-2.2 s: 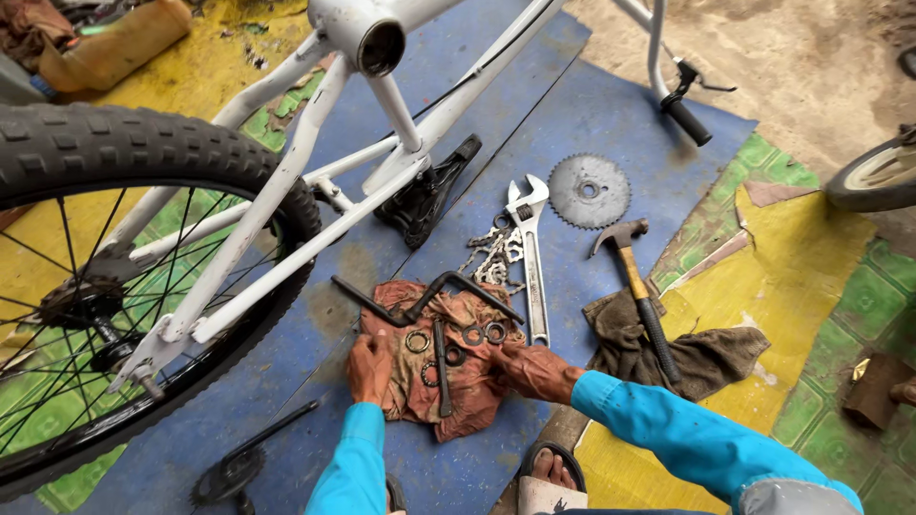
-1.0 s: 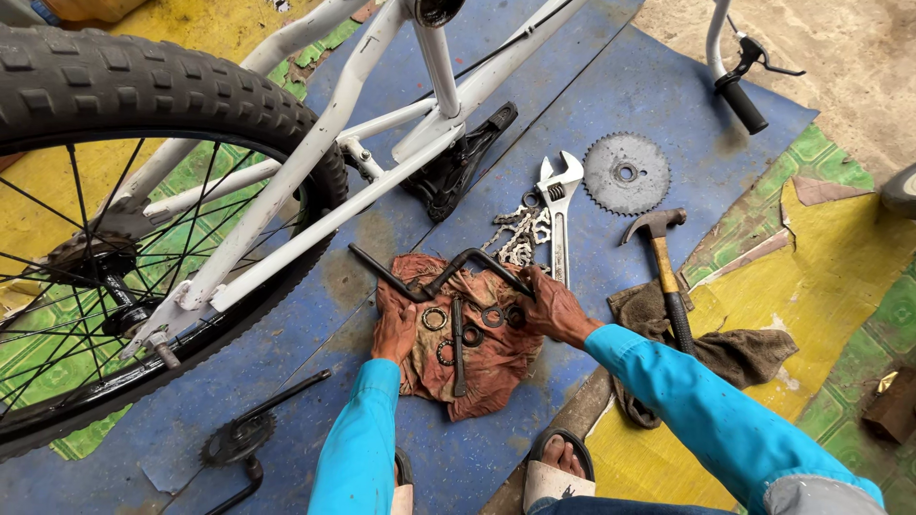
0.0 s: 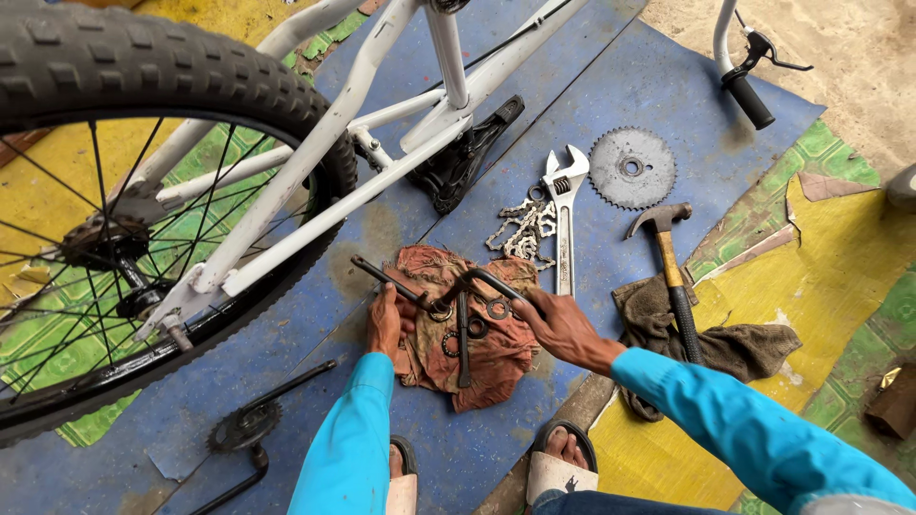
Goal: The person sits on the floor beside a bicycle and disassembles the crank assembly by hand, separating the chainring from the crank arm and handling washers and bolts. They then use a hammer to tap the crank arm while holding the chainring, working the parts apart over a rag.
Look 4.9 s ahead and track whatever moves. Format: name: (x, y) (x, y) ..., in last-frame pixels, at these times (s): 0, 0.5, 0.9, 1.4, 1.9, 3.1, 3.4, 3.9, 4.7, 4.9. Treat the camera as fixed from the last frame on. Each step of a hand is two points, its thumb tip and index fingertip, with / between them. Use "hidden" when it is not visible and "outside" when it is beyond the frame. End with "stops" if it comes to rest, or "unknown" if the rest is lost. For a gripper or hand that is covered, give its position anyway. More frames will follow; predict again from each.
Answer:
black one-piece crank arm: (452, 290) (472, 292) (462, 312) (438, 314) (424, 303) (373, 316) (380, 312) (400, 282) (416, 273) (424, 278)
black toothed chainring: (631, 167) (631, 167) (631, 167) (631, 167) (631, 167) (629, 170) (637, 166) (673, 172) (609, 345) (604, 354)
left hand: (390, 272)/(411, 288) (392, 262)/(415, 261) (356, 264)/(382, 303) (331, 268)/(357, 301) (321, 247)/(347, 294) (270, 273)/(304, 323) (285, 276)/(315, 324) (310, 237)/(340, 284) (366, 218)/(377, 256) (395, 229)/(406, 256)
right hand: (512, 301)/(530, 321) (546, 332)/(567, 329) (548, 345)/(559, 337) (553, 339)/(570, 319) (643, 309)/(642, 301) (660, 156)/(667, 176) (669, 151)/(668, 155) (720, 157)/(725, 149) (692, 367)/(672, 361) (687, 376)/(664, 372)

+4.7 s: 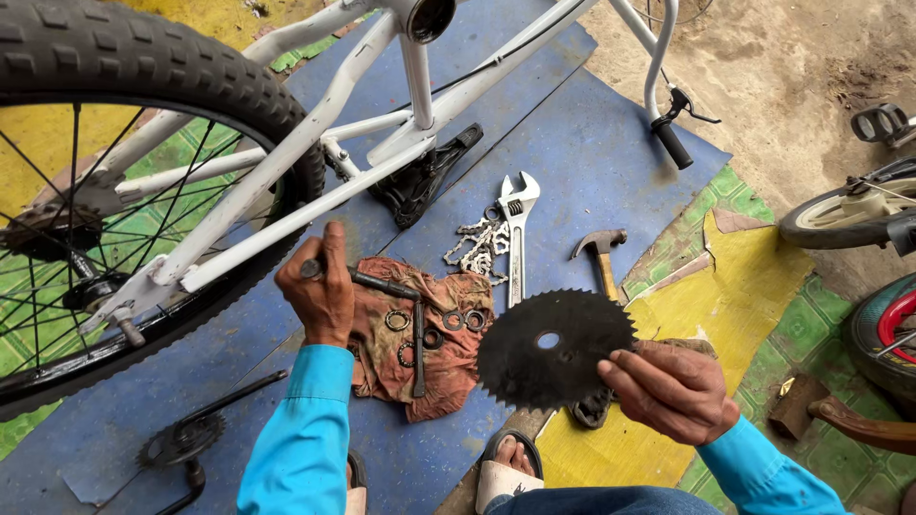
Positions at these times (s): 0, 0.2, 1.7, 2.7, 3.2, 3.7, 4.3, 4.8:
black one-piece crank arm: (375, 283) (382, 289) (396, 277) (392, 277) (400, 267) (418, 279) (426, 284) (436, 294)
black toothed chainring: (555, 348) (550, 357) (550, 337) (557, 344) (550, 319) (536, 325) (529, 325) (524, 326)
left hand: (329, 226)/(337, 264) (356, 239)/(366, 266) (377, 242)/(363, 273) (371, 249)/(364, 274) (349, 227)/(345, 276) (370, 235)/(374, 277) (375, 238)/(372, 285) (397, 245)/(382, 296)
right hand: (626, 370)/(609, 363) (622, 378)/(602, 374) (587, 344)/(577, 326) (584, 337)/(591, 343) (594, 321)/(594, 334) (588, 328)/(587, 334) stops

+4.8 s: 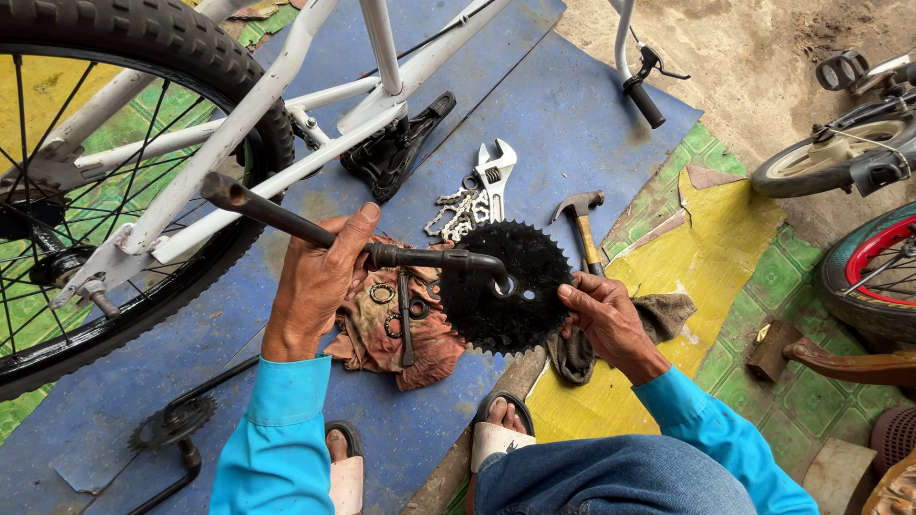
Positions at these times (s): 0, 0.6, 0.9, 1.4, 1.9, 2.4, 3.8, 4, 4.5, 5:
black one-piece crank arm: (415, 257) (438, 267) (452, 268) (460, 270) (462, 265) (454, 258) (424, 265) (457, 277) (444, 275) (424, 273)
black toothed chainring: (505, 286) (507, 283) (514, 279) (505, 275) (500, 265) (469, 273) (454, 285) (446, 278) (425, 277) (414, 273)
left hand: (372, 209)/(362, 263) (416, 222)/(401, 258) (431, 229)/(412, 259) (437, 241)/(424, 260) (443, 233)/(435, 254) (457, 242)/(450, 261) (437, 238)/(459, 271) (403, 236)/(444, 241) (358, 246)/(413, 247) (397, 258)/(396, 249)
right hand: (567, 289)/(565, 292) (568, 287)/(568, 300) (570, 282)/(572, 300) (532, 269)/(543, 288) (524, 252)/(534, 270) (482, 260)/(490, 275) (442, 256)/(458, 278) (494, 230)/(494, 204) (513, 307)/(516, 305) (484, 315)/(490, 316)

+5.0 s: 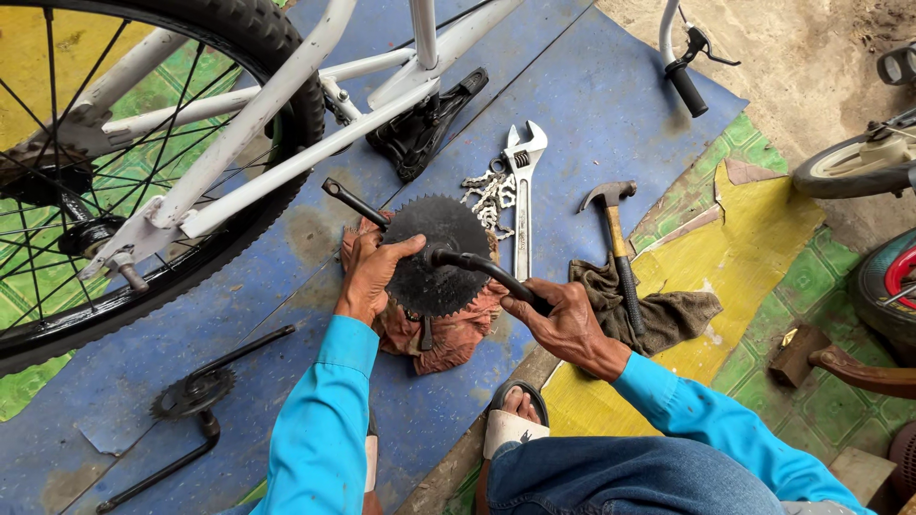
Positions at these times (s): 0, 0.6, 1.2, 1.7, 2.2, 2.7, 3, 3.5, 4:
black one-piece crank arm: (447, 257) (388, 315) (376, 317) (379, 325) (385, 303) (391, 278) (397, 268) (402, 255) (425, 257)
black toothed chainring: (435, 256) (377, 309) (370, 309) (375, 316) (383, 281) (378, 263) (381, 258) (389, 252) (417, 257)
metal ring nut: hidden (457, 275) (457, 275) (457, 274) (479, 275) (527, 304) (525, 285) (520, 274) (495, 272)
left hand: (419, 240)/(418, 230) (372, 291)/(369, 283) (366, 291)/(355, 269) (367, 301)/(367, 286) (351, 266)/(355, 251) (350, 248)/(356, 242) (352, 243)/(358, 238) (361, 237)/(368, 229) (395, 242)/(373, 226)
right hand: (507, 304)/(512, 305) (433, 384)/(437, 387) (431, 390)/(426, 380) (455, 282)/(456, 262) (483, 280)/(483, 263) (533, 325)/(526, 298) (528, 305)/(523, 277) (520, 297)/(522, 262) (496, 290)/(498, 255)

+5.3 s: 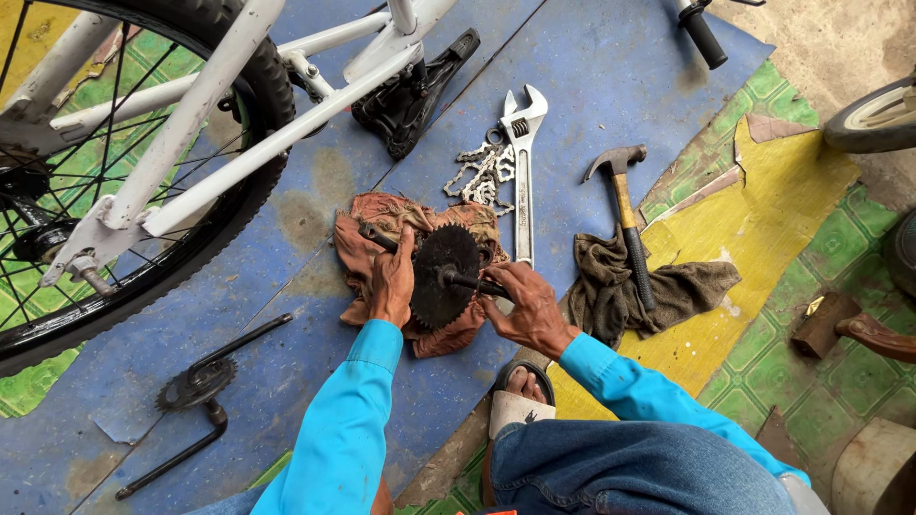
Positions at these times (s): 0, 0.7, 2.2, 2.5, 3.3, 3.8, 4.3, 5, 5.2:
black one-piece crank arm: (452, 278) (446, 270) (450, 273) (450, 272) (448, 226) (393, 259) (374, 325) (368, 306) (369, 304)
black toothed chainring: (445, 275) (451, 275) (457, 277) (460, 277) (486, 266) (434, 272) (360, 325) (355, 308) (356, 305)
left hand: (405, 227)/(395, 275) (417, 230)/(408, 280) (427, 233)/(416, 281) (430, 232)/(434, 271) (427, 196)/(450, 218) (309, 203)/(344, 247) (227, 258)/(246, 306) (239, 242)/(254, 288) (247, 235)/(258, 279)
right hand: (486, 301)/(487, 271) (464, 296)/(471, 272) (468, 294)/(472, 270) (467, 293)/(472, 275) (501, 275)/(517, 258) (447, 278)/(463, 264) (479, 268)/(451, 234) (480, 303)/(481, 280) (599, 263)/(632, 229)

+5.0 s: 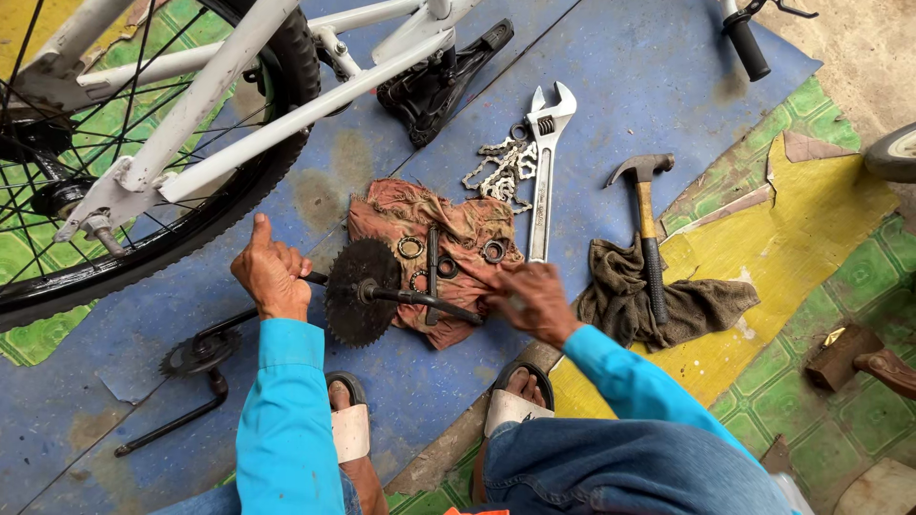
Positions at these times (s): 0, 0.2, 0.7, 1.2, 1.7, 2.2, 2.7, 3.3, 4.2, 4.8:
black one-piece crank arm: (375, 292) (377, 289) (380, 289) (384, 289) (387, 288) (389, 291) (392, 293) (392, 292) (388, 282) (397, 280)
black toothed chainring: (362, 292) (364, 289) (366, 288) (369, 287) (372, 286) (374, 289) (376, 291) (377, 290) (371, 279) (381, 275)
dark metal ring nut: (492, 250) (492, 250) (492, 250) (492, 250) (492, 250) (497, 252) (501, 251) (523, 255) (518, 334) (509, 316)
left hand: (254, 215)/(265, 262) (262, 209)/(269, 254) (271, 204)/(275, 249) (275, 203)/(281, 253) (280, 200)/(285, 249) (287, 204)/(291, 256) (292, 205)/(296, 257) (295, 206)/(298, 255) (255, 185)/(259, 236) (270, 180)/(273, 232)
right hand: (488, 300)/(491, 277) (613, 271)/(651, 239) (644, 287)/(673, 261) (601, 340)/(621, 303) (609, 301)/(623, 310) (494, 268)/(508, 240) (493, 260)/(507, 236) (541, 259)/(511, 250) (527, 349)/(518, 321) (514, 333)/(512, 307)

